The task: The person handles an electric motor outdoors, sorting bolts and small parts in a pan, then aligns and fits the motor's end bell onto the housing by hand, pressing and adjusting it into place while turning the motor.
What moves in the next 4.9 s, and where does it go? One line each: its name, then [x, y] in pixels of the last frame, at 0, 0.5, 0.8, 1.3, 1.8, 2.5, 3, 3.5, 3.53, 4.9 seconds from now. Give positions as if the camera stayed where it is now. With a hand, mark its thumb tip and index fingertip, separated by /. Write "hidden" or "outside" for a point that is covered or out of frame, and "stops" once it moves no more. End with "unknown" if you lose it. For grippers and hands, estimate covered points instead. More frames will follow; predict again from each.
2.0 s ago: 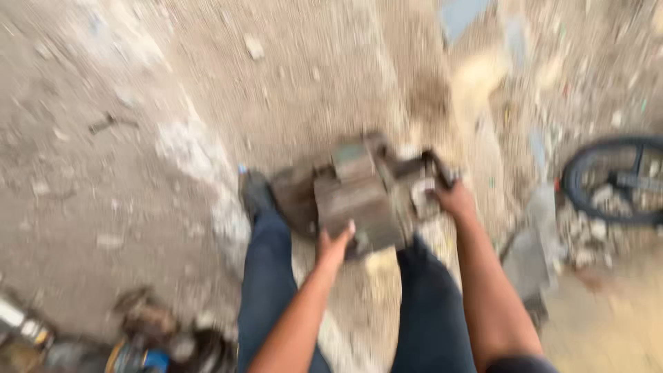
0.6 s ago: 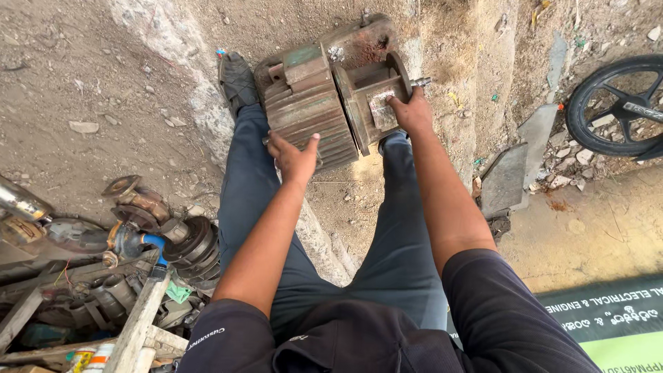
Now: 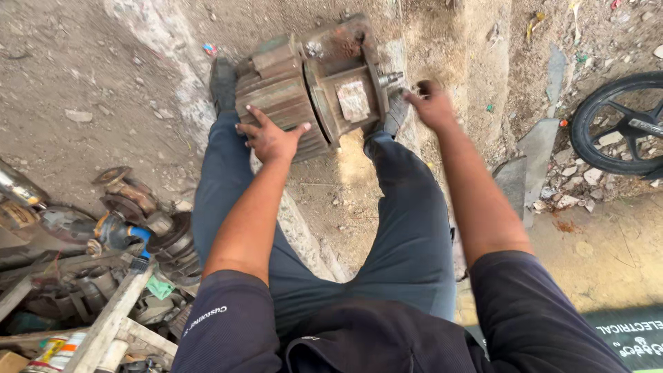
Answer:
rusty ribbed electric motor: [307, 93] [309, 87] [300, 43] stops
left hand: [310, 127]/[246, 105] [306, 112]/[244, 96] [290, 204]/[258, 193] [258, 328]/[248, 318] outside outside outside outside outside outside
right hand: [397, 88]/[417, 75] [470, 206]/[470, 204] [461, 249]/[477, 237] outside/[331, 359] outside outside outside outside outside outside

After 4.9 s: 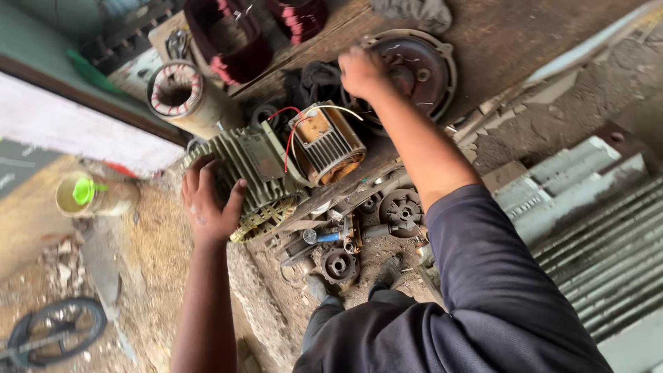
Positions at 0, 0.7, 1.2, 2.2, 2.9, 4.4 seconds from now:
round dark red motor end bell holding bolts: [408, 79] [408, 79] [417, 92] [417, 91] [414, 95] [420, 126]
left hand: [244, 181]/[219, 160] [240, 184]/[221, 165] [241, 187]/[222, 169] [237, 190]/[220, 174] [293, 217]/[286, 203] [403, 165]/[405, 171]
right hand: [338, 76]/[338, 64] [430, 87]/[456, 82] [457, 89]/[480, 76] [395, 132]/[392, 132] [447, 101]/[448, 94] [437, 122]/[448, 117]

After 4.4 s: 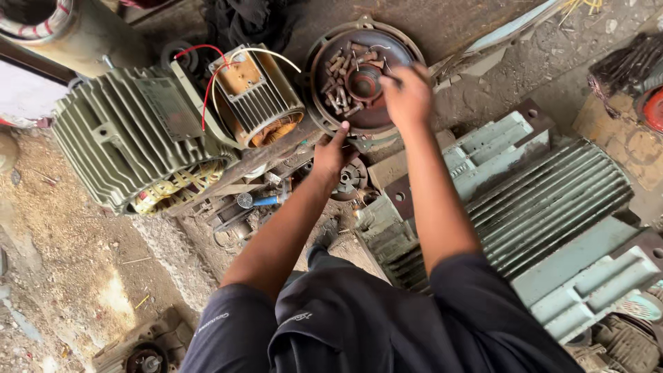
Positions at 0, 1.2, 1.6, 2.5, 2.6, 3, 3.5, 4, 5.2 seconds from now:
round dark red motor end bell holding bolts: [365, 82] [364, 84] [364, 86] [361, 86] [360, 85] [364, 105] [328, 239] outside outside
left hand: [345, 124]/[346, 131] [345, 128]/[345, 134] [345, 128]/[343, 135] [338, 121]/[335, 127] [340, 118]/[338, 124] [338, 134]/[337, 138] [288, 263]/[278, 245] outside outside
right hand: [382, 79]/[393, 74] [386, 75]/[390, 67] [383, 48]/[385, 41] [427, 109]/[434, 105] [418, 63]/[435, 51] [399, 70]/[408, 66] [382, 226]/[381, 208] [213, 349]/[203, 333] outside

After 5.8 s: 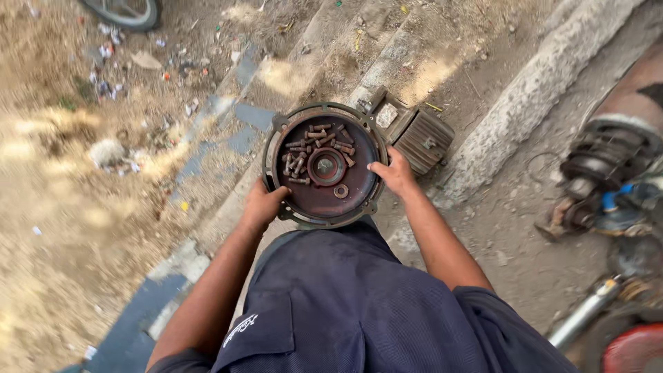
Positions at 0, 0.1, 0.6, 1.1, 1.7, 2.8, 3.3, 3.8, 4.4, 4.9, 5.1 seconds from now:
round dark red motor end bell holding bolts: [325, 166] [327, 151] [383, 168] [346, 207] [321, 200] [314, 182] stops
left hand: [287, 191]/[278, 181] [285, 170]/[275, 161] [352, 143]/[350, 133] [341, 174]/[344, 164] [320, 183]/[329, 174] [261, 166]/[265, 159] [261, 151]/[264, 146] [266, 153]/[272, 150] [311, 162]/[321, 165] [315, 172]/[312, 171] [319, 164]/[317, 166]
right hand: [368, 163]/[372, 146] [370, 155]/[375, 143] [398, 205]/[405, 206] [333, 238]/[335, 241] [316, 214]/[320, 225] [310, 175]/[316, 184] [310, 176]/[316, 187] [309, 176]/[316, 187] [298, 168]/[305, 182] [304, 178]/[306, 186] [307, 179]/[313, 183]

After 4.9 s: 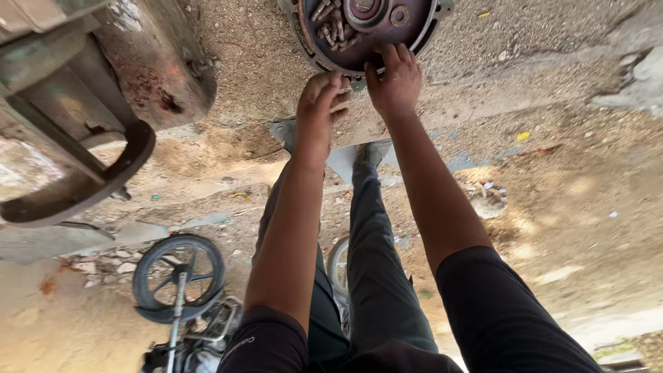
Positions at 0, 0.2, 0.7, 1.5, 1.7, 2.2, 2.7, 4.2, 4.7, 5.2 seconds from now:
short rusty bolt: hidden hidden hidden hidden hidden hidden hidden [368, 54] [399, 39] hidden
left hand: [337, 72]/[341, 67] [313, 82]/[321, 71] [324, 103]/[328, 96] [352, 102]/[358, 89] [357, 104]/[361, 93] [338, 99]/[344, 91] [333, 99]/[338, 94] [329, 103]/[333, 96] stops
right hand: [367, 58]/[377, 38] [364, 48]/[361, 30] [370, 46]/[371, 37] [394, 86]/[392, 67] [397, 88]/[397, 73] [389, 34]/[398, 19] [361, 39]/[365, 32] [383, 56]/[380, 61] [409, 33]/[413, 28] [368, 24]/[374, 30]

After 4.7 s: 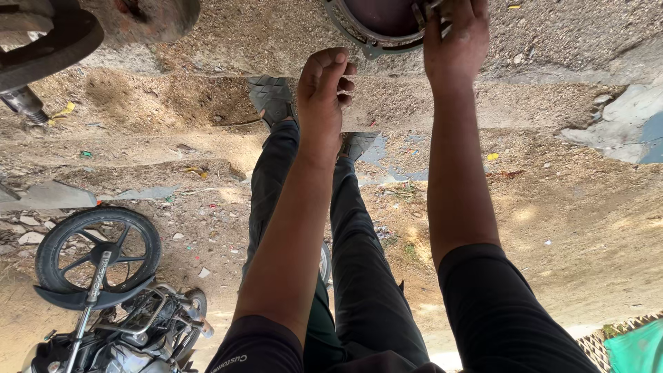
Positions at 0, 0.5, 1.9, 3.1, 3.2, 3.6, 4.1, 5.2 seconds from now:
left hand: [340, 61]/[345, 57] [336, 59]/[339, 55] [341, 56]/[344, 50] [339, 49]/[333, 33] [338, 51]/[333, 34] [340, 53]/[334, 35] [341, 57]/[336, 38] [343, 55]/[340, 39]
right hand: [431, 10]/[438, 5] outside unknown

